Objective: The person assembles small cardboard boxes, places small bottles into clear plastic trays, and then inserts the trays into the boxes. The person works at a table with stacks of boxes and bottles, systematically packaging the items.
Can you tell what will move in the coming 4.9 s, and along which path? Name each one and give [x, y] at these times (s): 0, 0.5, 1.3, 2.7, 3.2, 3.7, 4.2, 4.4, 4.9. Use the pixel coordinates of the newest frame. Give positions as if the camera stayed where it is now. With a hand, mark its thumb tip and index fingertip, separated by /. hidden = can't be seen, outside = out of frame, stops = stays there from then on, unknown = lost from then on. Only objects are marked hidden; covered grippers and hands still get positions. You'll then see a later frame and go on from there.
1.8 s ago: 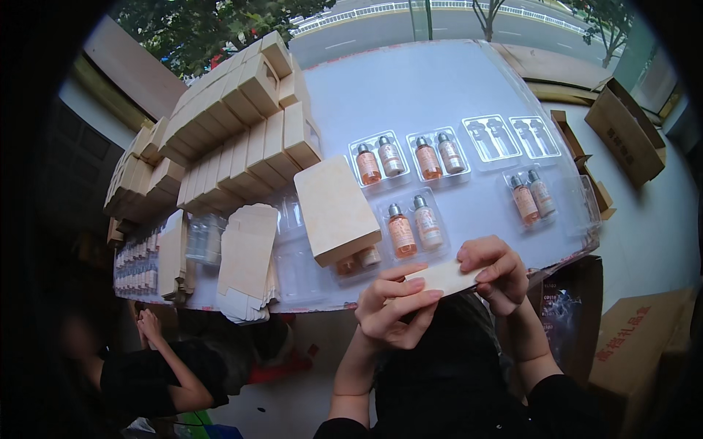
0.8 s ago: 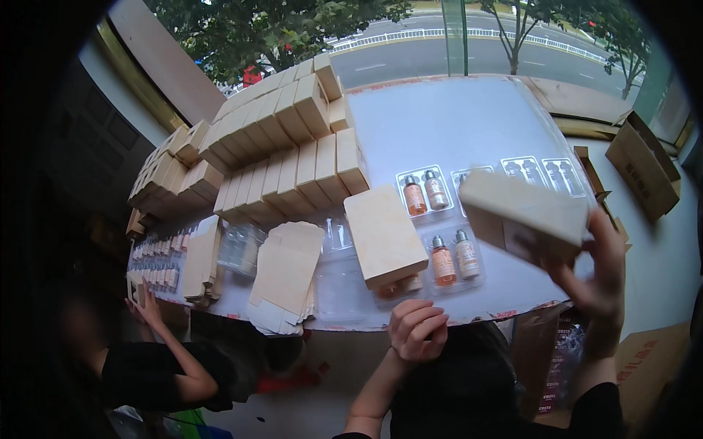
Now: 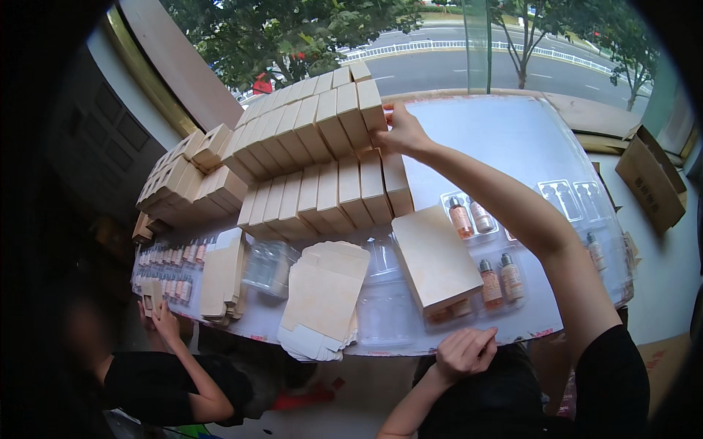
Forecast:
beige cardboard box with window: [436, 259] [436, 259] [439, 249] [511, 274] [462, 302] [461, 309] [472, 316] [486, 319] [522, 327]
clear tray with two bottles: [501, 282] [501, 282] [501, 282] [501, 282] [501, 282] [521, 298] [562, 278] [570, 299] [551, 327]
left hand: [489, 334]/[492, 325] [486, 331]/[489, 324] [479, 330]/[483, 329] [498, 329]/[470, 291] [505, 344]/[430, 300] [474, 346]/[422, 304] [473, 356]/[440, 310] [481, 363]/[459, 309] [516, 362]/[499, 310]
right hand: [366, 134]/[384, 113] [407, 171]/[414, 142] [440, 300]/[454, 244] [564, 286]/[522, 270] [509, 334]/[510, 307] [508, 330]/[544, 297] [545, 313]/[577, 270] [560, 338]/[587, 277] [572, 367]/[580, 294]

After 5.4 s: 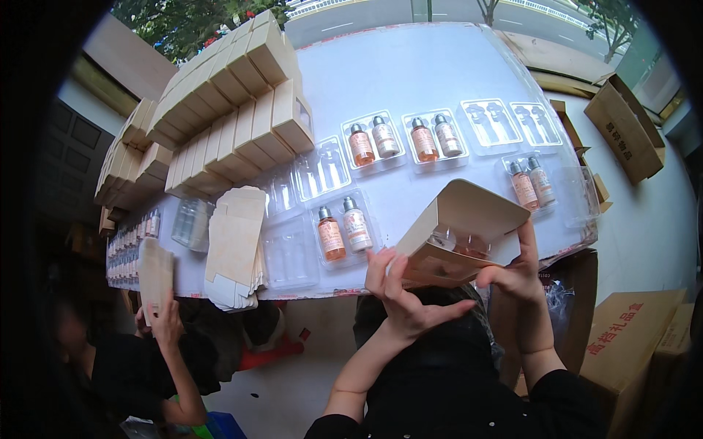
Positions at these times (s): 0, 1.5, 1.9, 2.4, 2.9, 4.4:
beige cardboard box with window: [456, 241] [437, 239] [437, 243] [441, 247] [440, 252] [261, 82]
left hand: [466, 298]/[394, 256] [424, 258]/[417, 248] [427, 266]/[421, 255] [429, 270]/[428, 261] [431, 269]/[435, 264] [347, 259]/[342, 252]
right hand: [476, 291]/[494, 205] [454, 249]/[465, 231] [459, 258]/[457, 247] [458, 264]/[457, 250] [469, 257]/[458, 246] [259, 120]/[257, 71]

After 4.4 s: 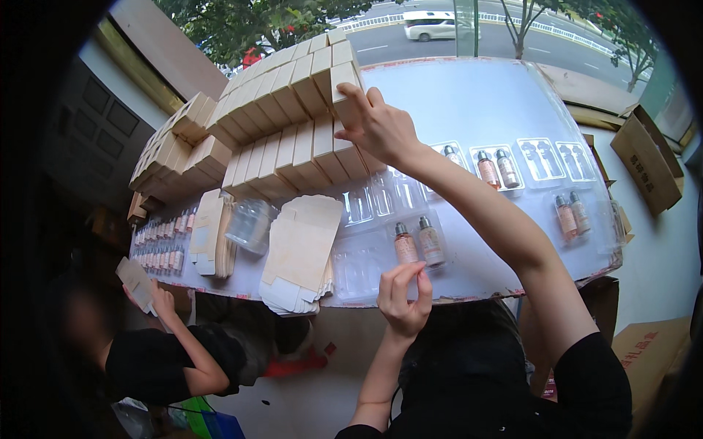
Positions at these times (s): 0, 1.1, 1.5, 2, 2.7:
folding beige carton blank: [302, 245] [406, 264] [470, 269] [499, 280] [502, 289]
left hand: [419, 272]/[418, 264] [375, 318]/[366, 299] [421, 292]/[374, 276] [512, 283]/[472, 253] [507, 275]/[484, 254]
right hand: [342, 132]/[347, 85] [492, 297]/[489, 241] [500, 296]/[505, 260] [531, 278]/[510, 260] [519, 253]/[519, 227]

